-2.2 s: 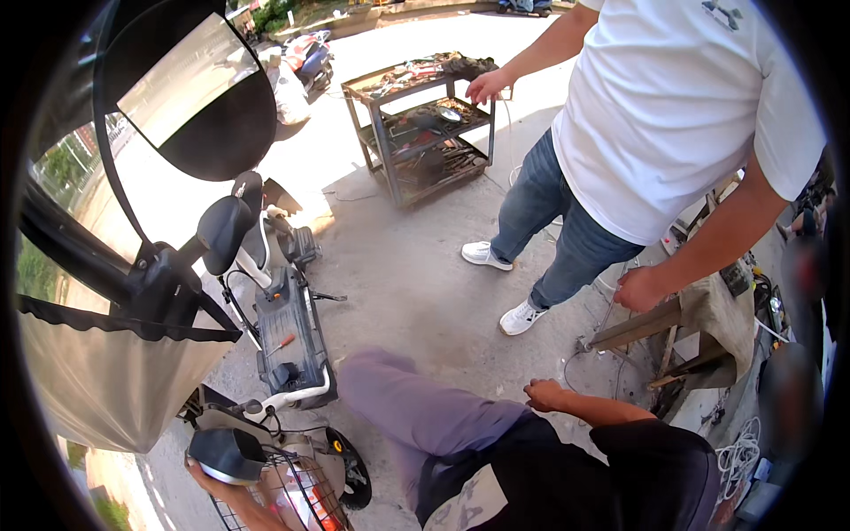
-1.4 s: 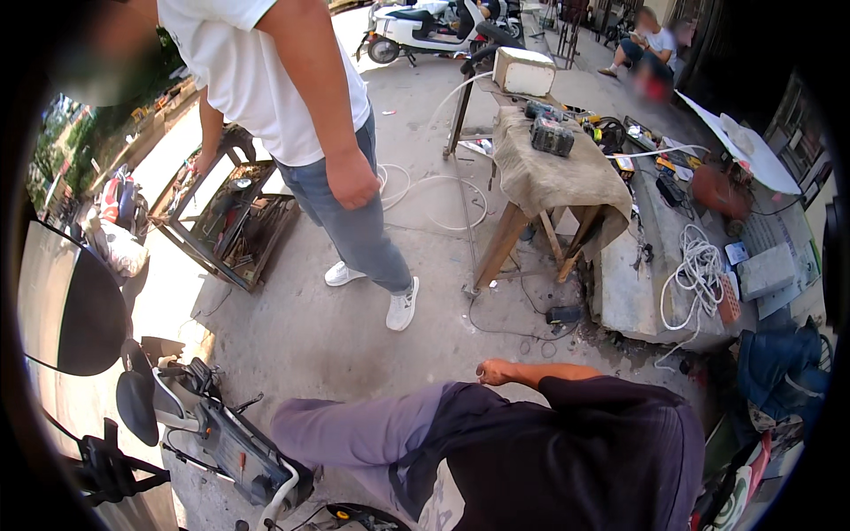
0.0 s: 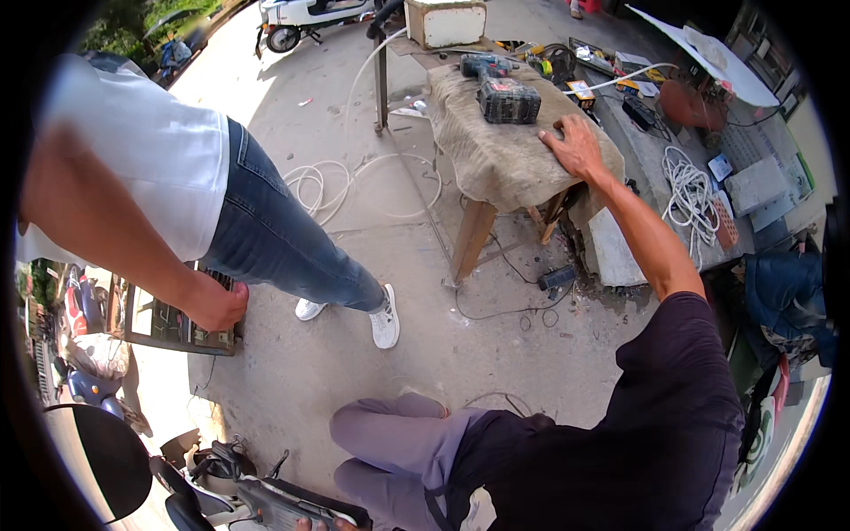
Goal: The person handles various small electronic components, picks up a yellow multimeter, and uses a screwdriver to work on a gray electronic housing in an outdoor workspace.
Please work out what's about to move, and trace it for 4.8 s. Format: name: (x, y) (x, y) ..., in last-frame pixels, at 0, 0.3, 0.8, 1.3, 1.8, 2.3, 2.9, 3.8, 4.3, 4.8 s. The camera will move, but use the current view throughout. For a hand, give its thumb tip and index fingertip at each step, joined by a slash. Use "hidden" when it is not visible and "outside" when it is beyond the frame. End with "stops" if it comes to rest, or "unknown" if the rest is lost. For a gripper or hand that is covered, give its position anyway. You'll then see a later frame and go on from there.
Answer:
left hand: (329, 463)/(314, 457) (371, 374)/(364, 358) (475, 225)/(458, 174) (510, 142)/(523, 101) (502, 72)/(505, 56) (478, 26)/(467, 4) stops
right hand: (543, 136)/(558, 126) (558, 137)/(571, 123) (546, 155)/(561, 136) (544, 161)/(557, 144) (541, 173)/(554, 157) (539, 175)/(550, 160) (533, 187)/(544, 172) (534, 108)/(536, 116) (529, 100)/(530, 104) (548, 97)/(550, 100)

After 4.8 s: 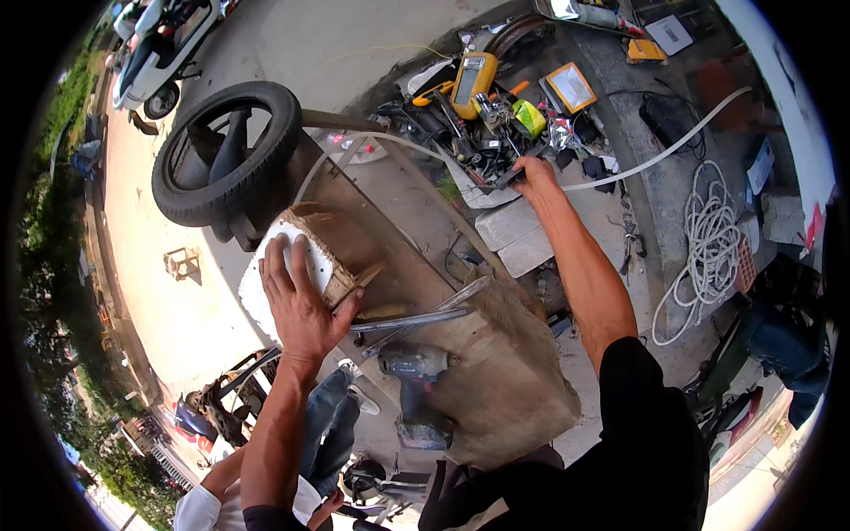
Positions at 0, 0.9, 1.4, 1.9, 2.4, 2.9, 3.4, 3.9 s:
black plastic tool tray: (475, 122) (562, 413) (509, 412) (506, 428) stops
yellow multimeter: (473, 84) (473, 84) (473, 84) (546, 313) (424, 342) (414, 376) (402, 406) (415, 413)
yellow-green tape roll: (529, 118) (529, 118) (529, 118) (529, 118) (514, 399) (513, 413) (475, 391) (485, 414)
left hand: (359, 289)/(301, 237) (352, 255)/(301, 213) (496, 457)/(485, 436) (551, 430)/(536, 392) (462, 453)/(443, 420) (431, 464)/(430, 423) (416, 483)/(426, 445) (429, 482)/(435, 441)
right hand: (513, 164)/(516, 157) (579, 468)/(595, 443) (498, 467)/(502, 455) (540, 465)/(569, 443) (506, 480)/(524, 468) (517, 473)/(530, 461) (484, 492)/(483, 489) (505, 493)/(502, 494)

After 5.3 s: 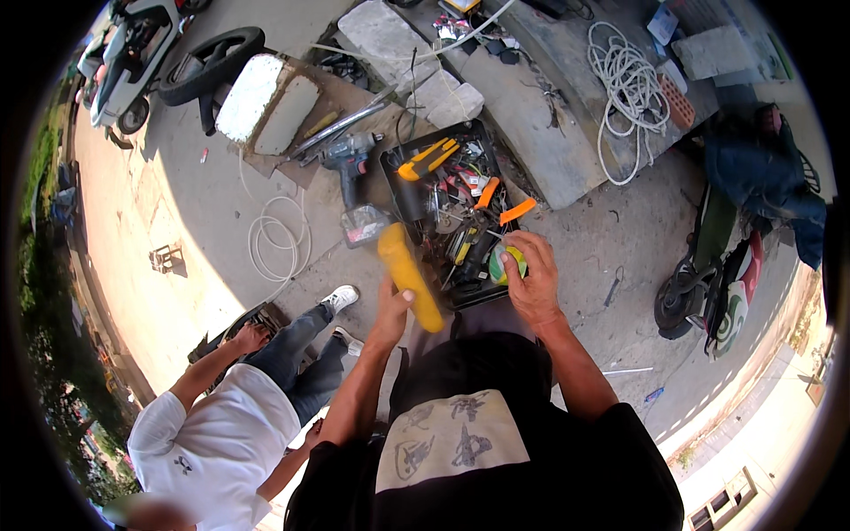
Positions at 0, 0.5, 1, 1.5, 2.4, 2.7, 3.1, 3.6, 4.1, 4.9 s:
yellow multimeter: (409, 276) (393, 227) (442, 195) (442, 195) (442, 195) (442, 195) (442, 195) (441, 194) (391, 246) (379, 257)
left hand: (409, 291)/(418, 259) (396, 226)/(387, 210) (430, 248)/(395, 205) (401, 248)/(391, 229) (412, 272)/(392, 252) (403, 249)/(395, 239) (422, 254)/(398, 229) (446, 228)/(410, 184) (405, 274)/(368, 247) (395, 284)/(364, 268)
right hand: (507, 256)/(508, 241) (496, 258)/(503, 228) (505, 272)/(509, 250) (475, 277)/(483, 262) (487, 275)/(493, 268) (495, 250)/(506, 228) (450, 291)/(448, 277) (471, 259)/(492, 227) (469, 278)/(478, 245) (481, 248)/(481, 222)

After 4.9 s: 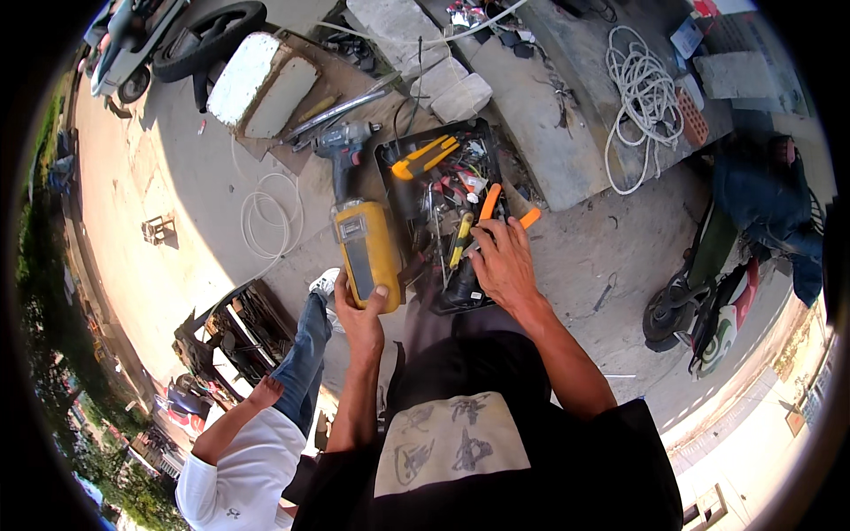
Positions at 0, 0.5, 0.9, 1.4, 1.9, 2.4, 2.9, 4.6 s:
yellow multimeter: (367, 256) (377, 256) (392, 258) (400, 247) (393, 253) (435, 191) (427, 186) (450, 158)
yellow and black utility knife: (425, 157) (425, 157) (431, 195) (461, 228) (455, 224) (468, 207) (468, 207) hidden
left hand: (381, 286)/(351, 264) (395, 287)/(356, 262) (413, 293)/(369, 263) (422, 281)/(376, 251) (416, 286)/(369, 258) (454, 228)/(416, 197) (398, 316)/(381, 301) (378, 363)/(374, 357)
right hand: (473, 253)/(475, 227) (468, 238)/(467, 205) (439, 188)/(422, 163) (453, 259)/(445, 219) (475, 208)/(472, 188) (459, 204)/(451, 177) (444, 245)/(435, 193) (460, 224)/(465, 167)

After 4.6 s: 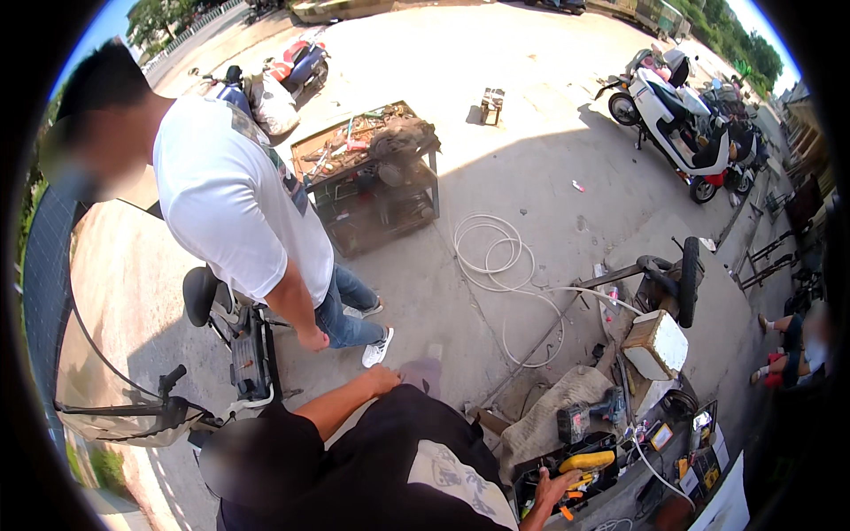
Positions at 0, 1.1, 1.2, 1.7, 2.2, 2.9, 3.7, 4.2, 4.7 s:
dirty brown rag: (401, 146) (401, 146) (401, 146) (401, 146) (411, 128) (399, 132) stops
thin black-handled screwdriver: hidden hidden hidden hidden hidden hidden hidden (380, 144) (431, 156)
left hand: (393, 389)/(394, 381) (451, 256)/(447, 244) (441, 237)/(432, 224) (392, 166)/(371, 186) (415, 126)/(405, 127) (384, 141)/(375, 140) (383, 159)/(373, 165) (386, 142)/(380, 146) (435, 159)/(427, 161)
right hand: (542, 471)/(579, 470) (574, 308)/(571, 302) (570, 292)/(566, 286) (595, 280)/(596, 289) (554, 223)/(557, 231) (553, 214)/(554, 222) (552, 202)/(554, 209) (546, 198)/(547, 204) (529, 176)/(528, 179)

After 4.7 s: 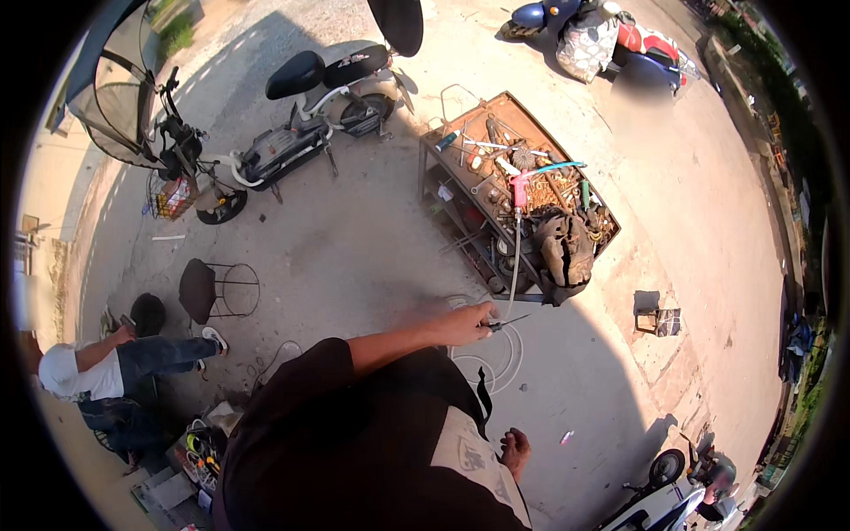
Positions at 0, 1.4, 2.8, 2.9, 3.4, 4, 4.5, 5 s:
thin black-handled screwdriver: (499, 324) (186, 321) hidden hidden hidden (220, 262) (196, 239) (189, 229)
gray scooter headlight housing: (170, 165) (170, 165) (170, 165) (170, 165) (170, 168) (180, 157) (185, 154) (182, 150)
left hand: (489, 335)/(495, 318) (177, 317)/(184, 320) (196, 263)/(203, 262) (188, 253)/(195, 251) (159, 180)/(160, 174) (163, 167)/(170, 144) (165, 161)/(179, 139) (168, 165)/(178, 138)
right hand: (509, 435)/(509, 430) (182, 334)/(187, 328) (312, 246)/(316, 247) (300, 237)/(306, 240) (218, 270)/(223, 274) (217, 258)/(221, 250) (194, 239)/(199, 236) (186, 232)/(192, 225)

